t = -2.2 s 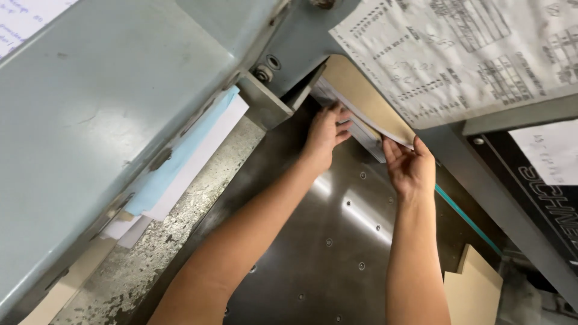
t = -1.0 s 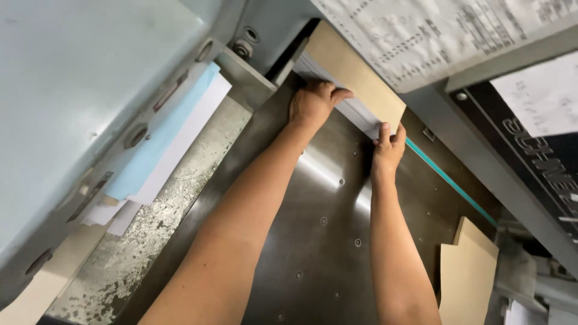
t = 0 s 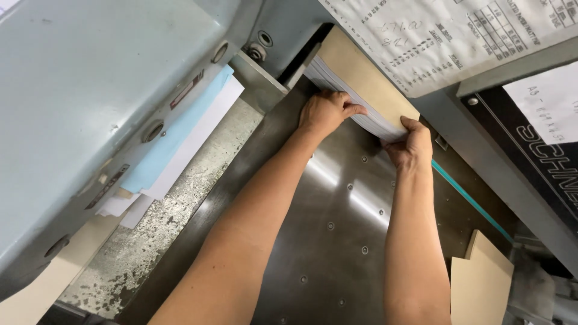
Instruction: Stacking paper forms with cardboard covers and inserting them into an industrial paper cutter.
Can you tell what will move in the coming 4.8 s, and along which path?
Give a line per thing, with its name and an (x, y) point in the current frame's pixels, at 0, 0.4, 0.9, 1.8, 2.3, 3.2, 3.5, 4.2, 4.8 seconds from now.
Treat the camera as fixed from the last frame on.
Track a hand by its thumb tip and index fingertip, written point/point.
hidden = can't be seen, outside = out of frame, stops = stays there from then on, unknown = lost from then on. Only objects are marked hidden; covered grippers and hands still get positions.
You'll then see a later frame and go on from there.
paper stack with tan cardboard cover: (359, 86) (365, 89) (367, 91) (382, 132) (414, 208) (431, 223) (428, 226) (426, 235) (430, 237)
left hand: (367, 111)/(346, 107) (370, 111)/(350, 105) (371, 110)/(350, 106) (332, 148)/(313, 132) (430, 281)/(456, 253) (430, 284)/(450, 260) (425, 293)/(444, 267) (426, 304)/(442, 274) (445, 316)/(436, 271)
right hand: (411, 115)/(401, 109) (408, 122)/(401, 120) (418, 120)/(407, 117) (414, 171)/(408, 163) (438, 255)/(433, 242) (467, 307)/(448, 291) (464, 312)/(448, 297) (474, 307)/(460, 294) (462, 298)/(450, 283)

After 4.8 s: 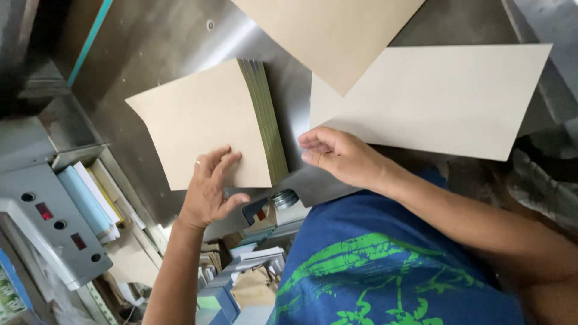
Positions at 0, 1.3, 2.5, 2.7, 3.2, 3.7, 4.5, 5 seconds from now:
paper stack with tan cardboard cover: (208, 125) (220, 135) (160, 176) (160, 176) (160, 176) (160, 176) (167, 183) (144, 79)
white and red printed Telmisartan carton sheet: hidden outside (335, 141) (296, 148) (195, 123) (198, 122) (199, 130) (145, 30)
left hand: (251, 198)/(235, 153) (245, 181)/(245, 162) (179, 218)/(178, 181) (149, 218)/(166, 186) (153, 149)/(152, 142) (162, 150)/(154, 144) (170, 195)/(173, 166) (146, 105)/(138, 85)
right hand: (306, 155)/(300, 142) (289, 112)/(285, 93) unknown

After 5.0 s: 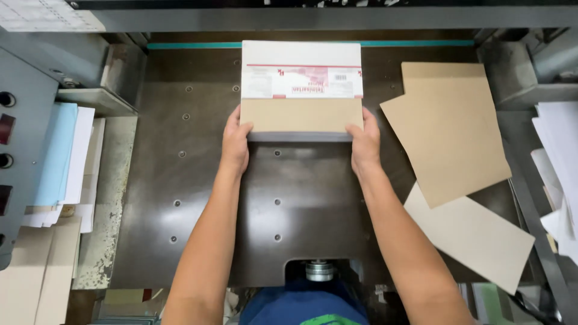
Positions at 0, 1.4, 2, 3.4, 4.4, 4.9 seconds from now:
paper stack with tan cardboard cover: (302, 107) (305, 62) (305, 60) (316, 150) (287, 143) (274, 143)
white and red printed Telmisartan carton sheet: (302, 70) (306, 40) (305, 41) (305, 117) hidden hidden
left hand: (250, 121)/(245, 100) (254, 70)/(253, 51) (255, 74)/(252, 56) (294, 171)/(280, 153) (264, 166)/(249, 151) (231, 175)/(236, 166)
right hand: (348, 125)/(355, 106) (345, 76)/(352, 60) (346, 76)/(352, 60) (361, 134)/(361, 137) unknown

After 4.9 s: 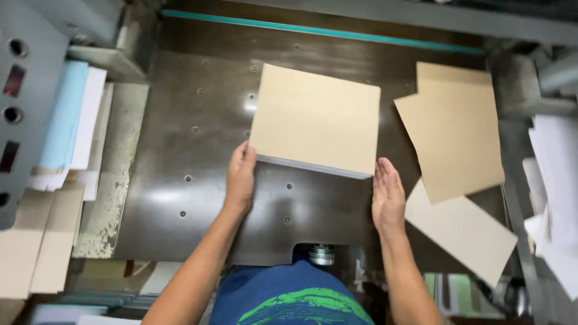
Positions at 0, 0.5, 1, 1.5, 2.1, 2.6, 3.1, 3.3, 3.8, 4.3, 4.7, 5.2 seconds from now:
paper stack with tan cardboard cover: (315, 120) (266, 88) (212, 9) (207, 1) (210, 4) (220, 1) (209, 4) (214, 3) (201, 4) (212, 11) (258, 82) (305, 165)
left hand: (251, 147)/(254, 139) (234, 115)/(217, 109) (242, 35)/(223, 47) (232, 29)/(236, 29) (204, 23)/(203, 29) (207, 23)/(203, 27) (209, 24)/(204, 28) (205, 26)/(203, 31) (198, 23)/(200, 27) (174, 39)/(160, 27) (215, 135)/(202, 116) (249, 208)/(240, 185)
right hand: (396, 176)/(386, 162) (325, 126)/(320, 111) (261, 39)/(260, 29) (248, 31)/(252, 18) (253, 37)/(275, 24) (293, 17)/(286, 35) (256, 10)/(255, 14) (264, 20)/(273, 18) (247, 13)/(252, 12) (270, 33)/(278, 30) (327, 113)/(329, 108) (358, 208)/(362, 199)

